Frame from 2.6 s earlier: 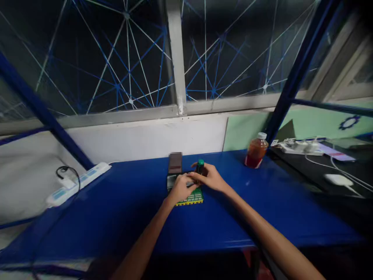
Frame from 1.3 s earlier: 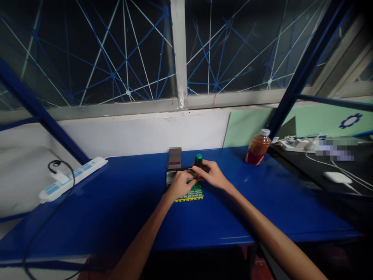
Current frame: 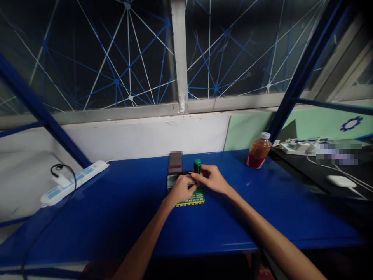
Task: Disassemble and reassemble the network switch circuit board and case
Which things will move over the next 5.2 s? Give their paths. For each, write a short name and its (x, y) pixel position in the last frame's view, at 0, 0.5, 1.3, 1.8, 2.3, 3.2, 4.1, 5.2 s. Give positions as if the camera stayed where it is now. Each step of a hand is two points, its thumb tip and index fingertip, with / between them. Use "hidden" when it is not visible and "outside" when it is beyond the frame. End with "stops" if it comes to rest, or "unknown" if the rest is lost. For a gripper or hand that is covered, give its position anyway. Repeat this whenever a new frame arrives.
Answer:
left hand: (198, 183)/(202, 186) (199, 184)/(202, 185) (199, 184)/(201, 185) (198, 184)/(199, 184) (198, 184)/(200, 185) (198, 185)/(202, 184) (199, 185)/(201, 184) (186, 195)/(188, 191)

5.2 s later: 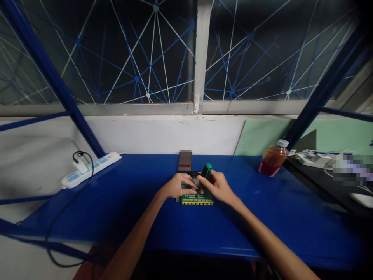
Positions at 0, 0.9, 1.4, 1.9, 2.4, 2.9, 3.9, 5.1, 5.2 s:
green and black screwdriver: (206, 173) (206, 175) (205, 175) (206, 174) (205, 176) (201, 179) (203, 178) stops
left hand: (196, 194)/(198, 190) (198, 196)/(200, 194) (198, 196)/(200, 194) (197, 196)/(200, 195) (198, 196)/(200, 196) (195, 206)/(200, 184) (204, 193)/(204, 192) stops
right hand: (199, 178)/(201, 182) (199, 179)/(201, 182) (199, 180)/(202, 182) (199, 179)/(202, 182) (199, 181)/(202, 183) (194, 185)/(198, 184) (197, 183)/(203, 185) stops

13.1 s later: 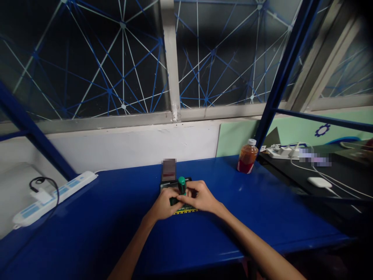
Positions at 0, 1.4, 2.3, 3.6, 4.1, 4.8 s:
left hand: (184, 201)/(181, 207) (184, 201)/(182, 207) (187, 201)/(186, 202) (186, 201)/(183, 205) (186, 202)/(185, 205) (188, 204)/(188, 203)

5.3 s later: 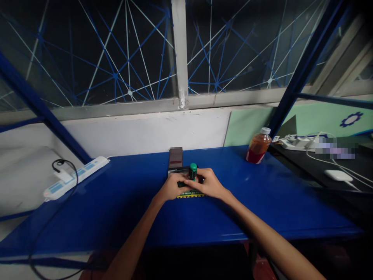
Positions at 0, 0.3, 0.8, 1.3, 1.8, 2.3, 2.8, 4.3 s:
green and black screwdriver: (193, 174) (192, 173) (193, 173) (194, 170) (211, 155) (236, 144) (218, 149) (178, 165)
left hand: (194, 188)/(194, 187) (195, 189)/(195, 188) (195, 187)/(195, 186) (192, 186)/(195, 183) (193, 180)/(195, 179) (216, 176)/(219, 175) (193, 170)/(196, 169) (180, 180)/(182, 180)
right hand: (187, 181)/(193, 182) (187, 181)/(192, 181) (188, 180)/(194, 182) (190, 175)/(199, 181) (204, 160)/(208, 166) (229, 144)/(230, 152) (212, 151)/(214, 158) (175, 171)/(182, 174)

